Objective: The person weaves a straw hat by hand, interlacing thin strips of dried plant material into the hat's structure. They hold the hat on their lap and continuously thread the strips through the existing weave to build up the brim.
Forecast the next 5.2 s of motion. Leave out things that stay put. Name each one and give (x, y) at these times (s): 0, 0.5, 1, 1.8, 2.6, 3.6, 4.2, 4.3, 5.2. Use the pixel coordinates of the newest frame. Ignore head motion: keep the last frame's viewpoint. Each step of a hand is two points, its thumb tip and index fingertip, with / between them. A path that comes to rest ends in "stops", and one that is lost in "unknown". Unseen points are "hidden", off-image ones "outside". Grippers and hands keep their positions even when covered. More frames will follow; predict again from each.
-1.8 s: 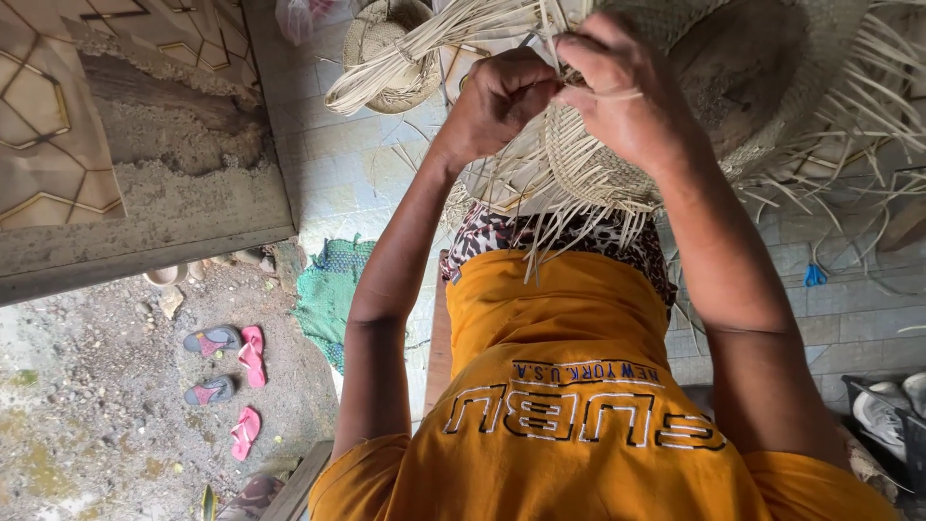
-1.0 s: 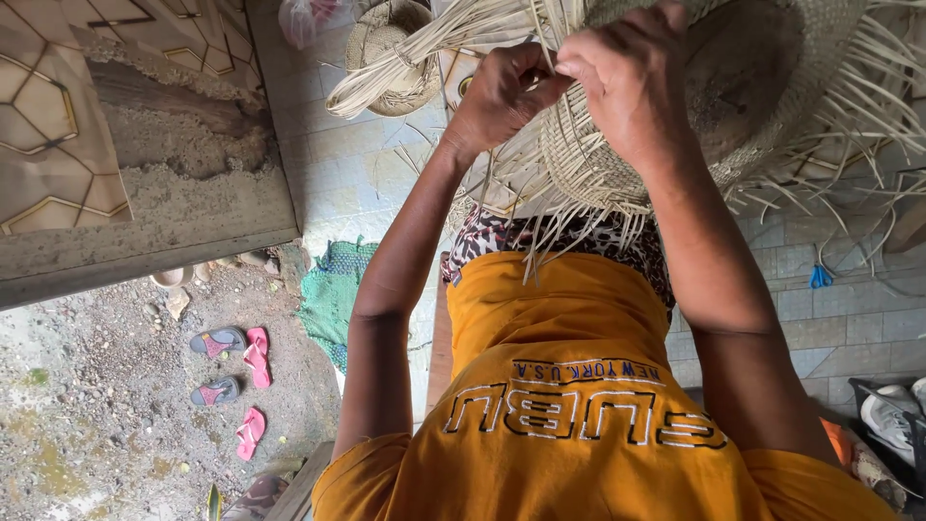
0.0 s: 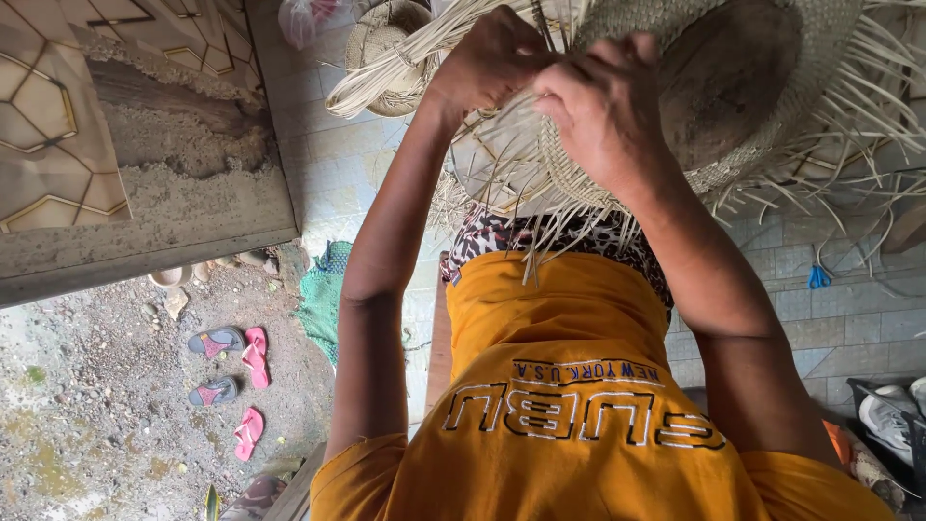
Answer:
left hand: (562, 68)/(537, 88) (546, 71)/(543, 91) (547, 74)/(549, 92) (561, 66)/(559, 81) (566, 74)/(554, 54) (553, 65)/(550, 79) (569, 64)/(565, 70) (563, 57)/(559, 74) (567, 61)/(564, 47)
right hand: (536, 89)/(542, 88) (574, 49)/(591, 57) (563, 93)/(561, 56) (570, 63)/(572, 68) (574, 52)/(566, 45) (572, 46)/(594, 58) (562, 42)/(580, 50) (566, 58)/(589, 58) (572, 52)/(565, 36)

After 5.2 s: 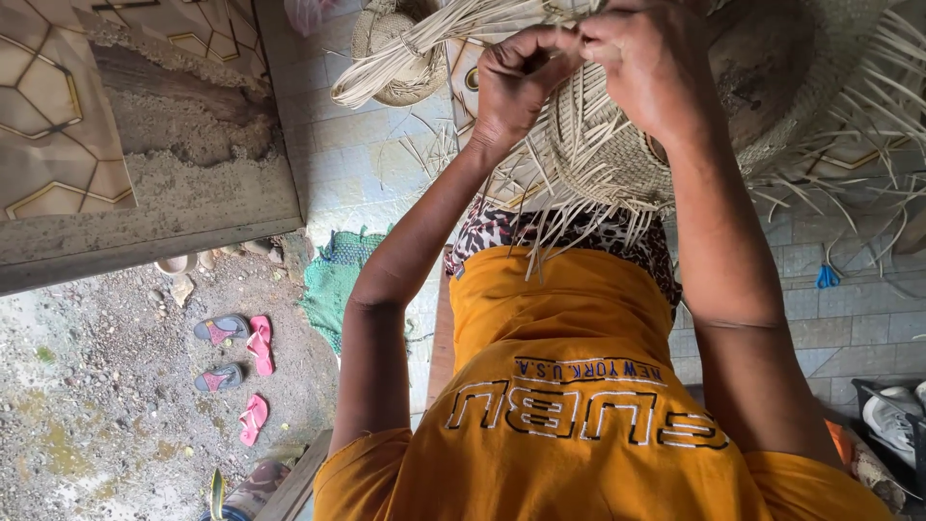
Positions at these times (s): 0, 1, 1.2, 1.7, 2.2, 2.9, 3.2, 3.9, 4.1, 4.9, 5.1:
left hand: (578, 55)/(576, 40) (572, 50)/(563, 72) (567, 51)/(561, 67) (571, 50)/(567, 67) (574, 44)/(566, 66) (582, 61)/(579, 33) (582, 43)/(577, 27) (569, 29)/(566, 47) (562, 44)/(550, 58) (588, 45)/(574, 60) (591, 38)/(564, 57)
right hand: (584, 45)/(577, 29) (558, 57)/(599, 88) (576, 67)/(603, 84) (571, 57)/(591, 38) (587, 38)/(584, 44) (590, 27)/(584, 28) (588, 34)/(592, 25) (573, 49)/(591, 75) (620, 20)/(622, 32) (595, 31)/(598, 35) (595, 21)/(612, 24)

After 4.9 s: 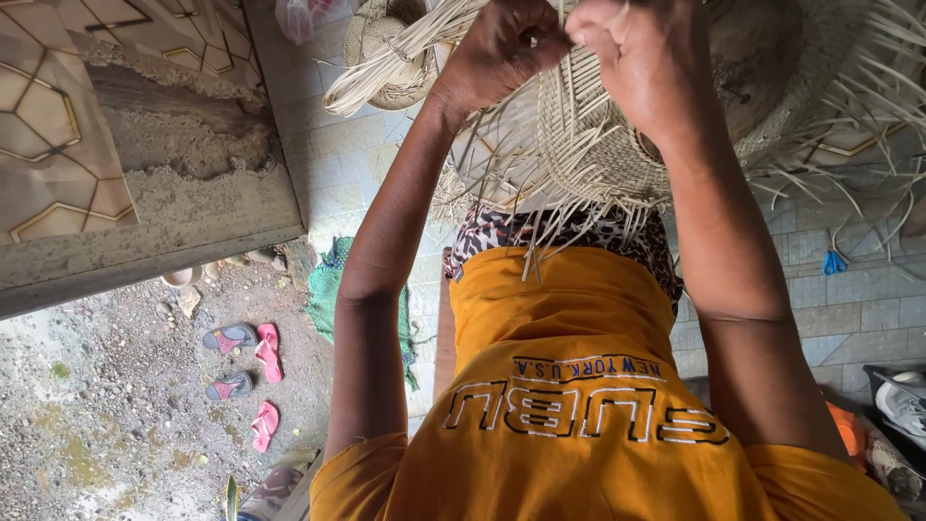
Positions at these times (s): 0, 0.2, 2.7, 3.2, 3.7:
left hand: (570, 44)/(556, 60) (572, 36)/(546, 57) (566, 18)/(566, 39) (572, 13)/(549, 32) (565, 11)/outside
right hand: (576, 29)/(579, 34) (575, 20)/(591, 22) (573, 17)/(589, 23) (567, 17)/(573, 51) (572, 14)/(589, 16)

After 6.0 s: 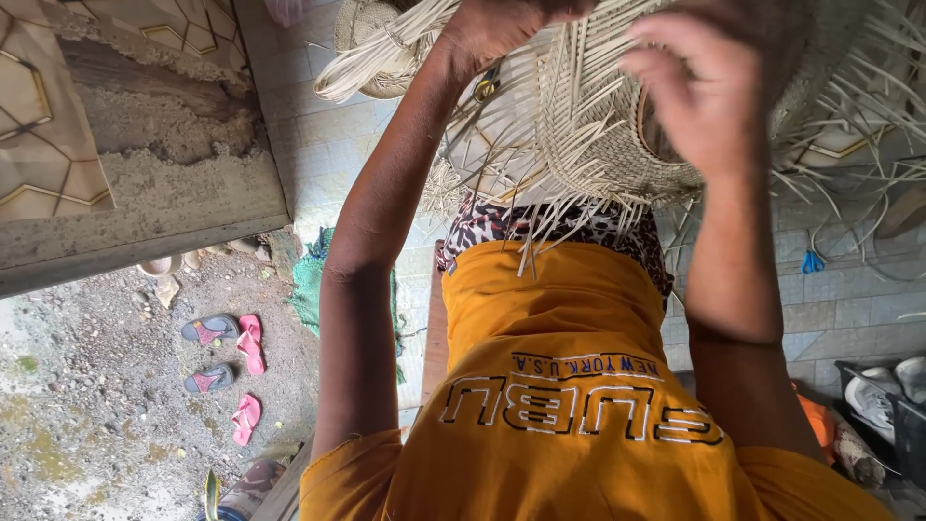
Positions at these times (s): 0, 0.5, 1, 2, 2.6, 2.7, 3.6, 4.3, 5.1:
woven straw hat on wooden form: hidden (696, 91) (690, 79) (689, 87) (674, 80) (675, 79) (657, 89) (650, 91) (666, 84)
right hand: (616, 52)/(624, 51) (716, 106)/(722, 84) (746, 94)/(730, 89) (715, 106)/(723, 75) (558, 121)/(555, 123) (558, 130)/(548, 120) (545, 121)/(560, 120) (536, 130)/(537, 125) (553, 133)/(555, 130)

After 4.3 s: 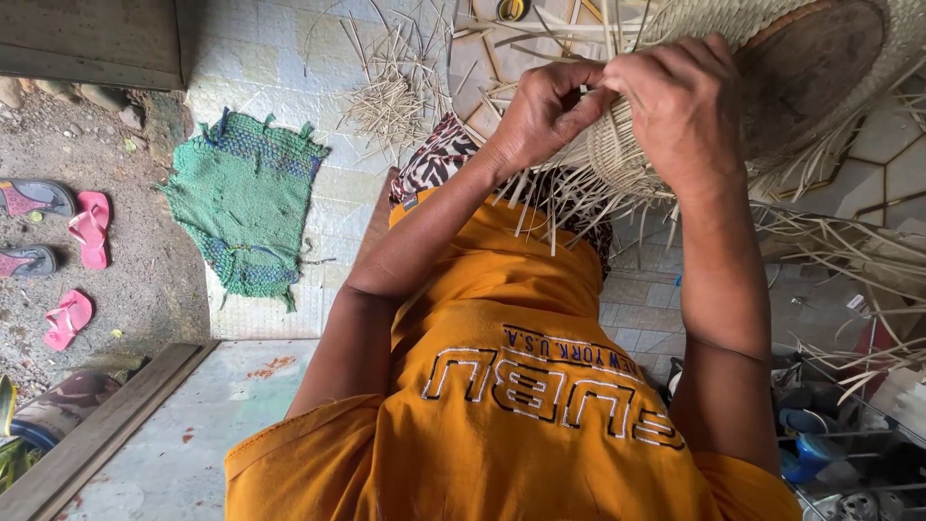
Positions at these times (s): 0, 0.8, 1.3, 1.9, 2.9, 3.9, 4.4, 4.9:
left hand: (610, 96)/(618, 96) (617, 91)/(617, 84) (622, 68)/(589, 99) (596, 89)/(597, 105) (618, 74)/(598, 95) (602, 76)/(595, 90) (605, 77)/(607, 91) (619, 71)/(607, 87)
right hand: (603, 77)/(611, 71) (618, 89)/(623, 85) (584, 112)/(588, 116) (647, 54)/(653, 70) (611, 69)/(637, 53) (587, 99)/(615, 100) (627, 78)/(638, 49) (616, 60)/(639, 47)

